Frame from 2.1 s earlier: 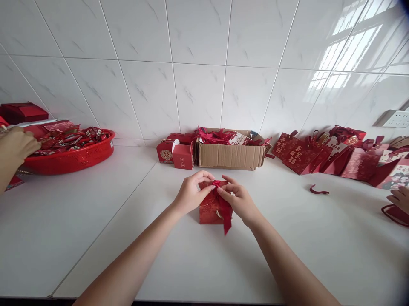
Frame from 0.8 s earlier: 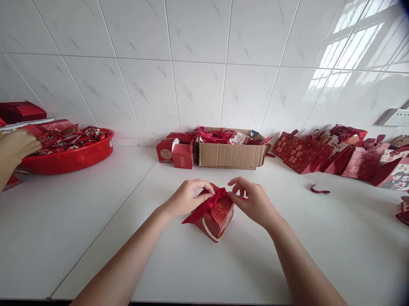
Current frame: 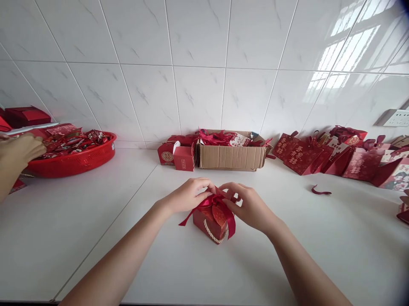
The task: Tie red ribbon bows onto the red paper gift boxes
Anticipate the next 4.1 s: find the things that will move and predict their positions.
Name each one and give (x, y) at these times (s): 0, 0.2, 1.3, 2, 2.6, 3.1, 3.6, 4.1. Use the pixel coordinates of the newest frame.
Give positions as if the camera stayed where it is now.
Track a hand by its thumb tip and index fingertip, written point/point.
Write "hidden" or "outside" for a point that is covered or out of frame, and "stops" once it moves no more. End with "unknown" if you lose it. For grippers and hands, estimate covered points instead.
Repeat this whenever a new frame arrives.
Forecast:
red gift box with gold rope handle: (212, 219) (214, 220) (225, 219) stops
red satin ribbon bow: (215, 200) (216, 200) (222, 206) (222, 205) stops
left hand: (213, 192)/(216, 197) (213, 194)/(217, 198) (217, 195)/(220, 198) (217, 203)/(215, 201) (222, 201)/(218, 204) (222, 192)/(216, 199) (225, 193)/(215, 200) (227, 194)/(214, 201)
right hand: (227, 199)/(218, 194) (229, 197)/(219, 192) (238, 204)/(217, 211) (237, 205)/(215, 212) (236, 206)/(216, 213) (234, 207)/(215, 212) (235, 207)/(217, 211) (236, 205)/(222, 214)

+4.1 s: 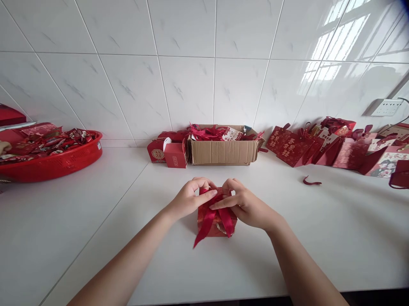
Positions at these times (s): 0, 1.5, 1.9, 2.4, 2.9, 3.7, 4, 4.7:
red gift box with gold rope handle: (216, 217) (218, 219) (218, 220) (217, 223) (216, 224) (212, 221) (214, 222) (210, 224)
red satin ribbon bow: (214, 201) (218, 203) (219, 205) (219, 208) (219, 207) (214, 203) (212, 206) (207, 210)
left hand: (216, 191)/(204, 199) (222, 196)/(207, 201) (223, 202)/(202, 200) (221, 210)/(204, 204) (223, 203)/(207, 205) (214, 198)/(202, 202) (206, 193)/(197, 206) (206, 186)/(215, 190)
right hand: (227, 202)/(211, 212) (227, 204)/(223, 204) (228, 204)/(227, 206) (233, 204)/(235, 208) (232, 206)/(228, 207) (232, 201)/(227, 199) (229, 193)/(223, 192) (209, 210)/(210, 213)

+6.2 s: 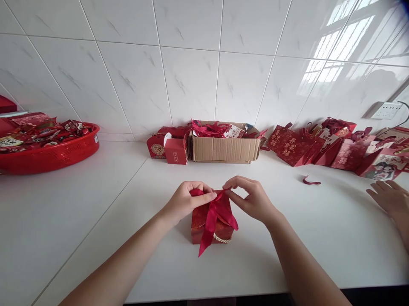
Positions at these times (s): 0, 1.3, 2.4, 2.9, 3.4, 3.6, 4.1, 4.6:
red gift box with gold rope handle: (213, 220) (212, 228) (210, 231) (209, 230) (208, 231) (208, 230) (211, 228) (233, 218)
red satin ribbon bow: (215, 200) (215, 210) (210, 209) (205, 209) (205, 210) (205, 210) (212, 211) (236, 205)
left hand: (217, 194)/(209, 200) (220, 210)/(201, 206) (206, 182)/(206, 202) (206, 184)/(219, 189) (210, 185)/(218, 194) (210, 187)/(218, 191) (206, 182)/(218, 195) (199, 176)/(206, 183)
right hand: (229, 192)/(225, 191) (230, 191)/(227, 195) (218, 206)/(214, 207) (212, 210)/(213, 214) (214, 211)/(219, 217) (213, 212)/(218, 218) (235, 273)/(246, 189) (240, 239)/(265, 189)

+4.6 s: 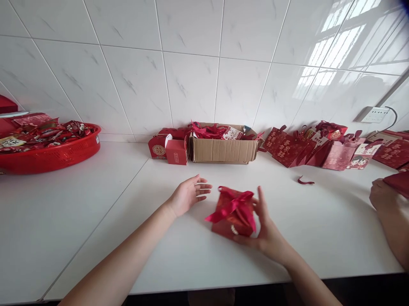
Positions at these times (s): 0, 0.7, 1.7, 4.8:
red gift box with gold rope handle: (233, 215) (321, 167) hidden hidden
red satin ribbon bow: (235, 203) (325, 158) hidden hidden
left hand: (201, 175)/(207, 182) (203, 186)/(202, 186) (192, 187)/(192, 184) (197, 162)/(209, 155)
right hand: (239, 233)/(262, 187) (279, 213)/(306, 204) (215, 136)/(214, 142) (285, 123)/(296, 145)

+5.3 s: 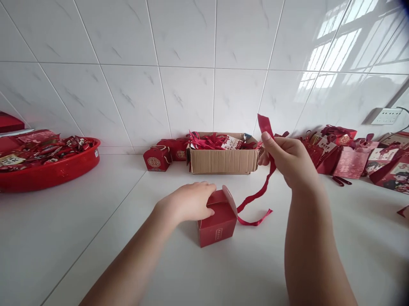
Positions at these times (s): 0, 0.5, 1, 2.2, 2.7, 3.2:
red gift box with rounded flaps: (217, 219) (208, 219) (195, 217) (196, 217) (196, 216) hidden
long red satin ribbon: (262, 190) (268, 211) (241, 209) (240, 210) (240, 209) (237, 210)
left hand: (210, 211)/(209, 205) (199, 214)/(200, 204) (192, 208)/(193, 202) (197, 206)/(191, 202) (205, 205)/(205, 198) unknown
right hand: (260, 136)/(265, 160) (232, 171)/(246, 184) (229, 191)/(243, 200) (225, 197)/(239, 205) (217, 197)/(228, 207) (216, 197)/(222, 206)

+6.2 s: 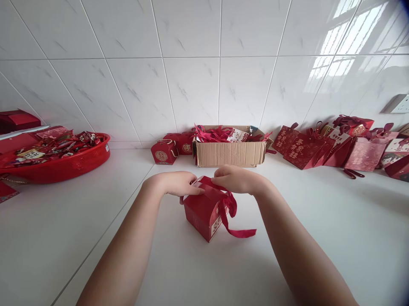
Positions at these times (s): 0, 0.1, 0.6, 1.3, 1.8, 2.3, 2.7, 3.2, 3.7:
long red satin ribbon: (229, 203) (229, 203) (232, 200) (234, 200) (233, 201) (233, 202) (232, 203) (230, 202) (195, 186)
left hand: (205, 191)/(191, 193) (205, 192)/(193, 196) (206, 192)/(196, 194) (204, 195)/(194, 192) (204, 193)/(194, 192) (206, 192)/(193, 191) (199, 183)/(191, 190) (189, 165)/(183, 173) (125, 120)/(127, 125)
right hand: (214, 185)/(222, 188) (214, 185)/(222, 187) (215, 183)/(222, 186) (215, 188)/(224, 187) (214, 189)/(220, 191) (209, 188)/(216, 192) (203, 186)/(215, 191) (201, 180)/(211, 189) (237, 195)/(232, 190)

